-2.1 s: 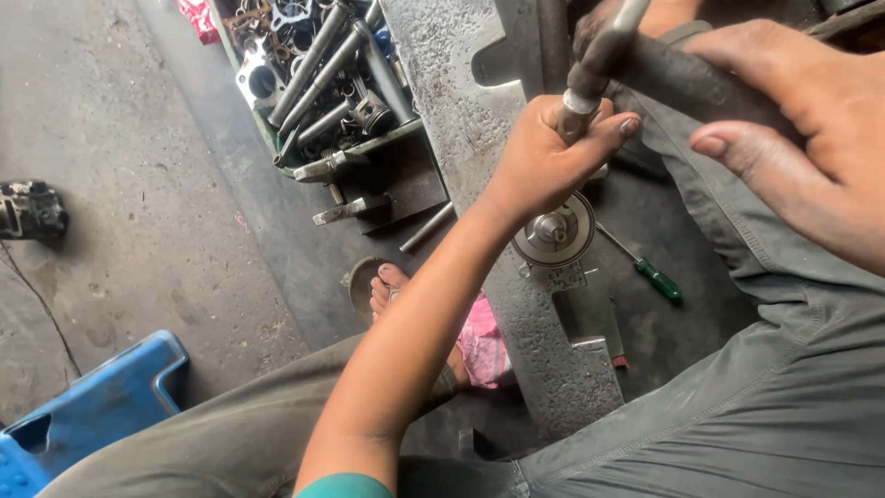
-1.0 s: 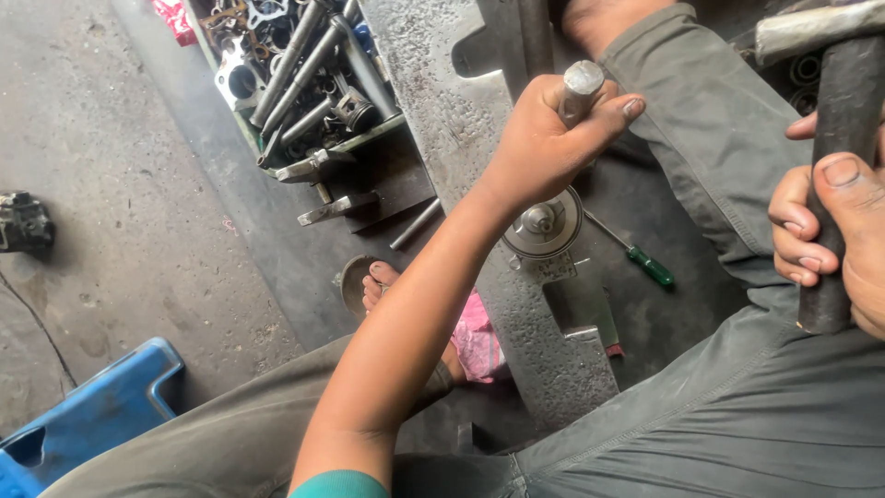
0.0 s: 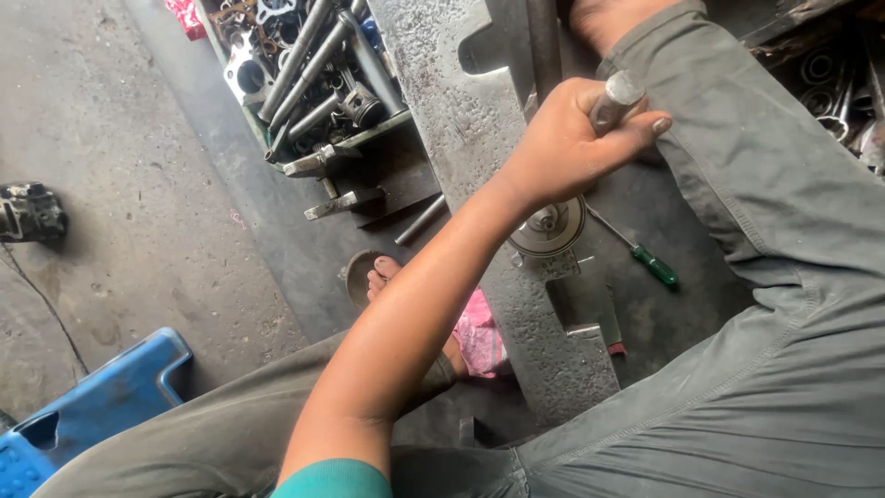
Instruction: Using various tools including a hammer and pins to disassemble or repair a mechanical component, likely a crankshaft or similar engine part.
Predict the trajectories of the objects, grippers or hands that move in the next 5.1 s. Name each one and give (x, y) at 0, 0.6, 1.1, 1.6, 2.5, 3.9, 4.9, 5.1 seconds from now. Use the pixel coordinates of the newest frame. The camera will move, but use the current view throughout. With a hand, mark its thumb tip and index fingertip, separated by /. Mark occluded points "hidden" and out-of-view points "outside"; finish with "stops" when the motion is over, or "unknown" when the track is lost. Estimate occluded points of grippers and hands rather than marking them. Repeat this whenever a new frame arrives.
metal-handled hammer: (812, 115) (740, 173) (706, 189) (655, 154) (768, 110) (611, 158) (592, 165) (582, 172)
steel punch rod: (613, 107) (561, 157) (484, 63) (505, 66) (639, 94) (485, 190) (426, 104) (463, 113)
crankshaft with bearing and connecting rod: (546, 220) (546, 220) (546, 220) (579, 156) (569, 136) (519, 219) (520, 187) (515, 191)
left hand: (663, 121)/(622, 142) (572, 174)/(557, 156) (545, 63)/(522, 101) (554, 47)/(537, 95) (633, 111)/(626, 107) (488, 206)/(526, 195) (481, 82)/(500, 85) (518, 98)/(536, 98)
right hand: (839, 78)/(806, 115) (755, 167)/(723, 169) (704, 185)/(678, 186) (626, 163)/(641, 141) (734, 113)/(753, 99) (594, 161)/(599, 141) (565, 176)/(578, 161) (555, 185)/(566, 171)

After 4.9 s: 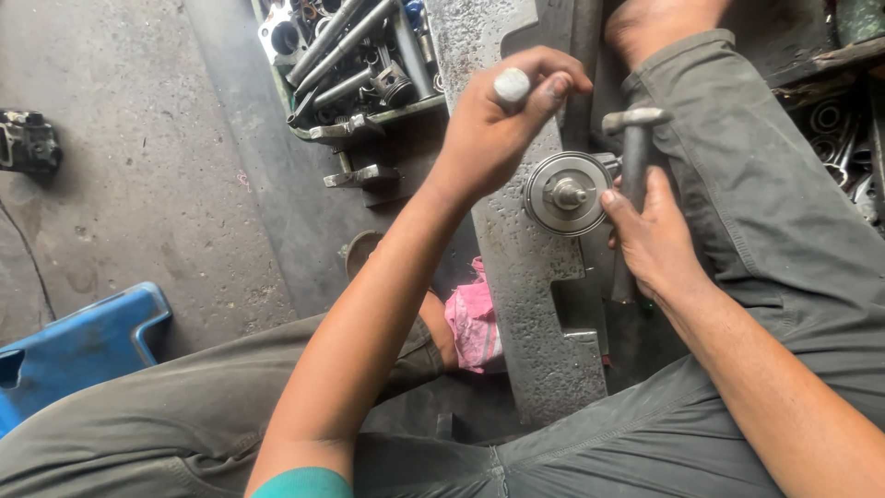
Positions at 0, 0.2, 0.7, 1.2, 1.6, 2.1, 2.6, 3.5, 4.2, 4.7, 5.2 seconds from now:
metal-handled hammer: (632, 187) (622, 192) (618, 195) (619, 196) (712, 111) (785, 181) (860, 253) (774, 163) (708, 40) (747, 196) (750, 187)
steel punch rod: (510, 94) (545, 108) (544, 99) (541, 98) (517, 90) (530, 98) (526, 74) (569, 107) (582, 101) (588, 72) (598, 95)
crankshaft with bearing and connecting rod: (568, 192) (563, 196) (559, 198) (560, 200) (553, 211) stops
left hand: (570, 82)/(583, 89) (603, 101)/(616, 106) (605, 90)/(616, 94) (600, 90)/(611, 94) (570, 91)/(580, 102) (571, 102)/(579, 106) (580, 76)/(595, 87) (613, 115)/(618, 113) (622, 114)/(622, 110) (641, 83)/(642, 93) (647, 111)/(642, 118)
right hand: (605, 193)/(618, 181) (595, 199)/(605, 189) (588, 202)/(601, 196) (591, 206)/(604, 200) (692, 149)/(687, 109) (718, 59)/(715, 72) outside/(864, 93) (759, 183)/(747, 169) (739, 126)/(730, 129) (754, 193)/(758, 152) (739, 194)/(733, 160)

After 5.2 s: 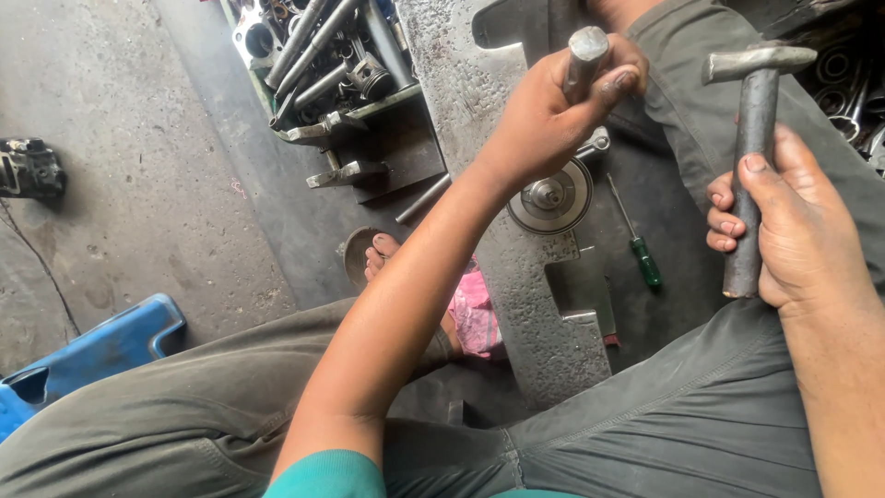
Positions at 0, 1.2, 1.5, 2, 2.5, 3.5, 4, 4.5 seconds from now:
metal-handled hammer: (754, 145) (799, 143) (812, 143) (624, 176) (615, 175) (616, 173) hidden hidden
steel punch rod: (582, 65) (581, 75) (570, 43) (520, 131) (492, 55) (557, 61) (551, 73) (534, 63)
left hand: (634, 76)/(631, 85) (627, 89)/(627, 93) (588, 61)/(591, 56) (520, 151)/(518, 147) (542, 48)/(541, 90) (611, 50)/(588, 97) (599, 68)/(577, 108) (587, 47)/(582, 77)

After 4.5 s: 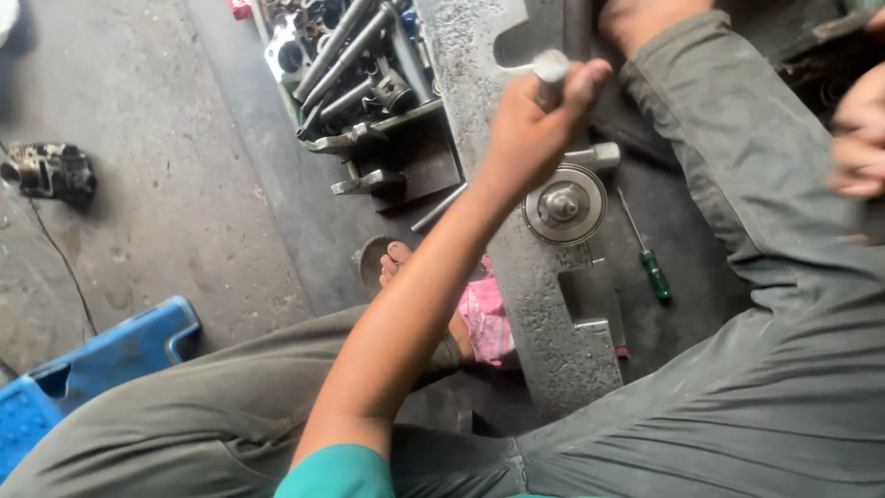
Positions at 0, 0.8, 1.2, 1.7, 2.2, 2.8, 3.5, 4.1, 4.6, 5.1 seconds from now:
metal-handled hammer: hidden (701, 159) (707, 152) (772, 73) (718, 164) (687, 170) (688, 170) (682, 170) (679, 172) (673, 175)
steel punch rod: (548, 83) (590, 89) (599, 88) (624, 112) (572, 141) (539, 128) (561, 135) (543, 72) (536, 79) (513, 78)
crankshaft with bearing and connecting rod: (563, 203) (563, 203) (563, 203) (563, 203) (563, 203) (529, 196) (561, 198) (551, 198) stops
left hand: (601, 68)/(594, 96) (646, 83)/(626, 125) (655, 89)/(638, 121) (657, 113)/(641, 125) (568, 162)/(572, 144) (549, 152)/(538, 142) (559, 155)/(554, 143) (593, 65)/(576, 114) (586, 72)/(562, 113) (558, 65)/(552, 110)

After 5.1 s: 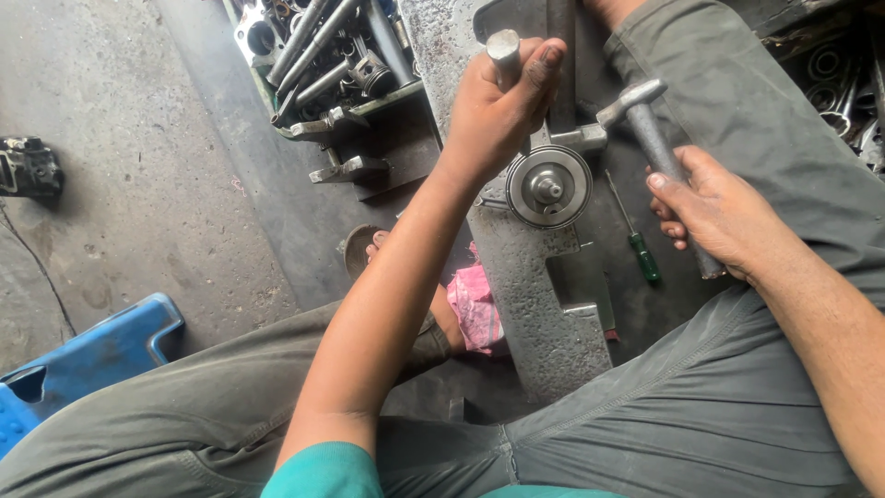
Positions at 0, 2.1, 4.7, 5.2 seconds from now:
metal-handled hammer: (665, 163) (755, 49) (829, 164) (806, 155)
steel punch rod: (506, 64) (535, 48) (612, 60) (636, 72)
left hand: (551, 49)/(546, 97) (583, 34)/(571, 86) (668, 57)/(634, 100) (686, 82)/(631, 110)
right hand: (652, 179)/(650, 175) (760, 88)/(744, 82) (847, 176)/(805, 177) unknown

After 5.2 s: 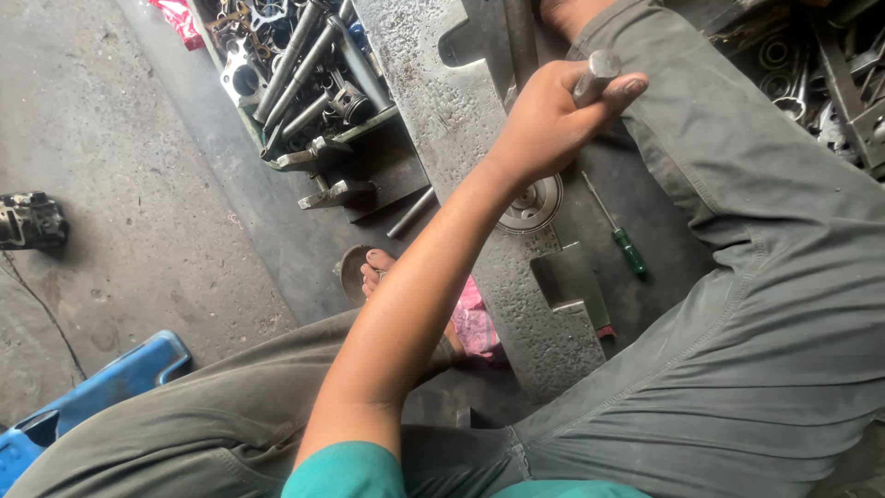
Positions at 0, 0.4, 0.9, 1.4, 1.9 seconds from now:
metal-handled hammer: (763, 144) (747, 139) (729, 134) (678, 142) (651, 155)
steel punch rod: (593, 80) (553, 69) (509, 135) (483, 59) (463, 46)
crankshaft with bearing and connecting rod: (527, 198) (527, 198) (519, 191) (509, 172) (509, 172)
left hand: (640, 86)/(593, 116) (608, 68)/(571, 93) (517, 155)/(502, 147) (524, 48)/(521, 85) (504, 29)/(495, 79)

